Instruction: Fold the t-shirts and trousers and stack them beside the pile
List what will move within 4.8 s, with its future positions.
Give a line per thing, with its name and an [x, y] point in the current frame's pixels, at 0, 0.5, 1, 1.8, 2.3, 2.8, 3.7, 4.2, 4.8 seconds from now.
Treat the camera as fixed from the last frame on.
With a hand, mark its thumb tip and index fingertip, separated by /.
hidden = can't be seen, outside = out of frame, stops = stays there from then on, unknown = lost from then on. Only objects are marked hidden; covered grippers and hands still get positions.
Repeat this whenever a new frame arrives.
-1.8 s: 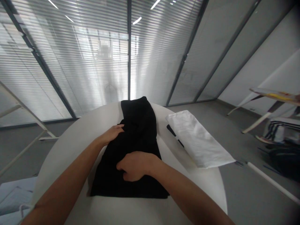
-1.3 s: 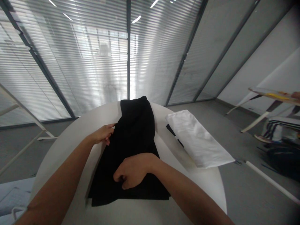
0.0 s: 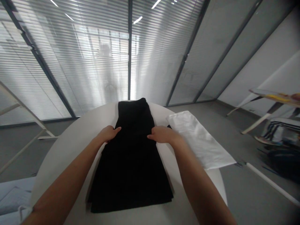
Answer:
black trousers: [132, 153] [130, 156] [129, 158] [130, 161] [130, 164] [130, 164] [131, 163] [131, 159] [131, 162]
left hand: [122, 129]/[116, 136] [117, 134]/[109, 139] [117, 124]/[111, 133] [118, 136]/[110, 140] [120, 136]/[113, 139] [120, 127]/[116, 130] [118, 124]/[115, 121] [117, 119]/[117, 114] [118, 118]/[118, 115]
right hand: [148, 139]/[153, 141] [149, 143]/[145, 139] [144, 131]/[147, 138] [151, 146]/[156, 148] [151, 143]/[157, 145] [150, 127]/[153, 126] [152, 124]/[151, 123] unknown

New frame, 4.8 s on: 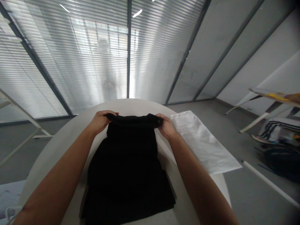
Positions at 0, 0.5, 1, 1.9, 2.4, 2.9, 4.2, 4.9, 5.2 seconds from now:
left hand: [116, 119]/[116, 116] [113, 121]/[111, 122] [112, 117]/[108, 121] [117, 124]/[115, 123] [116, 121]/[113, 122] [115, 122]/[114, 121] [112, 116]/[106, 112] [110, 122]/[109, 116] [107, 121]/[108, 118]
right hand: [156, 122]/[154, 119] [158, 124]/[158, 125] [156, 125]/[154, 127] [144, 128]/[145, 122] [150, 126]/[151, 128] [150, 127]/[150, 127] [156, 121]/[154, 117] [154, 125]/[152, 121] [155, 122]/[152, 122]

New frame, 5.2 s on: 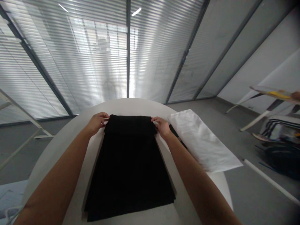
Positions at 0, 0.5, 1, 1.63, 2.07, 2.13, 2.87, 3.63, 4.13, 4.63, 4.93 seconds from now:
black trousers: [130, 165] [130, 165] [130, 165] [128, 163] [128, 162] [128, 162] [129, 162] [129, 162] [129, 161] [130, 158] [130, 141]
left hand: [107, 121]/[108, 118] [116, 118]/[112, 118] [113, 115]/[111, 114] [107, 116]/[106, 116] [107, 116]/[105, 116] [106, 116]/[105, 116] [110, 116]/[107, 121] [111, 119]/[106, 118] [112, 117]/[109, 121] [112, 118]/[111, 115] [111, 118]/[111, 110]
right hand: [156, 121]/[153, 121] [152, 122]/[152, 117] [152, 122]/[151, 117] [149, 134]/[149, 135] [152, 134]/[152, 133] [152, 131]/[152, 130] [144, 126]/[146, 118] [148, 123]/[146, 121] [147, 124]/[148, 116] [151, 124]/[149, 116] [156, 120]/[153, 114]

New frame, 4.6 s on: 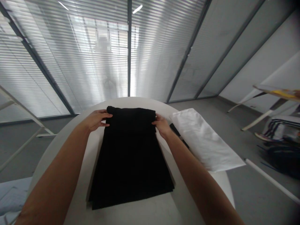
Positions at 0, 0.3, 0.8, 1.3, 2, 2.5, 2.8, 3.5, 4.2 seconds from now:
black trousers: [131, 156] [132, 139] [131, 146] [130, 148] [131, 148] [131, 147] [131, 147] [131, 133] [131, 163]
left hand: [113, 117]/[113, 113] [113, 116]/[113, 109] [105, 120]/[108, 123] [128, 122]/[127, 121] [129, 124]/[126, 123] [117, 121]/[117, 124] [116, 122]/[117, 125] [110, 121]/[109, 116] [128, 143]/[123, 144]
right hand: [152, 123]/[150, 115] [157, 119]/[155, 113] [161, 126]/[153, 126] [140, 125]/[137, 121] [144, 125]/[143, 123] [150, 123]/[149, 124] [147, 126]/[150, 125] [153, 120]/[156, 116] [143, 147]/[142, 139]

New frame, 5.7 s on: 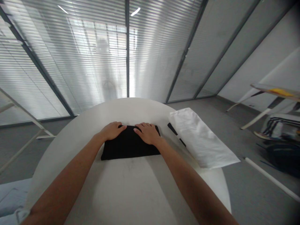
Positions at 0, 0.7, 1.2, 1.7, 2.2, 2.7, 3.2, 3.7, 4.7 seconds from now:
black trousers: [131, 142] [139, 148] [138, 153] [179, 147] [199, 130] [203, 134] stops
left hand: [128, 126]/[123, 130] [115, 124]/[115, 125] [114, 125]/[114, 126] [113, 125]/[114, 126] [114, 125]/[114, 126] [117, 129]/[117, 128] [127, 148]/[126, 135] unknown
right hand: [135, 130]/[135, 126] [142, 135]/[149, 135] [130, 141]/[135, 139] [181, 124]/[175, 124] [197, 117]/[197, 120] [195, 117]/[192, 111] [143, 149]/[143, 136] unknown

